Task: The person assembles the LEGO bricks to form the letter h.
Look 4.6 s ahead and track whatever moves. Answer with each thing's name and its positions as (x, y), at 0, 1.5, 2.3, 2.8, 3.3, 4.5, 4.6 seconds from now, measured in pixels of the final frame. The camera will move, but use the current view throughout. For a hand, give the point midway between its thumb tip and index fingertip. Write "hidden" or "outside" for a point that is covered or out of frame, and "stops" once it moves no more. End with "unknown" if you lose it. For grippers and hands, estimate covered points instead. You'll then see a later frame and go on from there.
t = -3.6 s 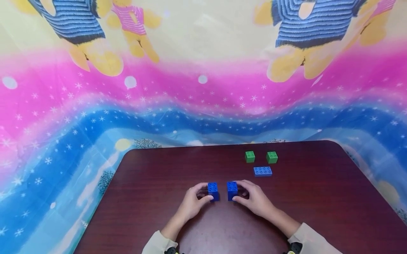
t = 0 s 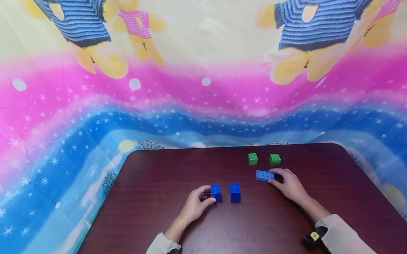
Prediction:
light blue flat 2x4 brick: (265, 176) (254, 180) (244, 176) (229, 180) (222, 184) stops
right hand: (272, 177) (261, 182) (251, 178) (235, 181) (228, 185) stops

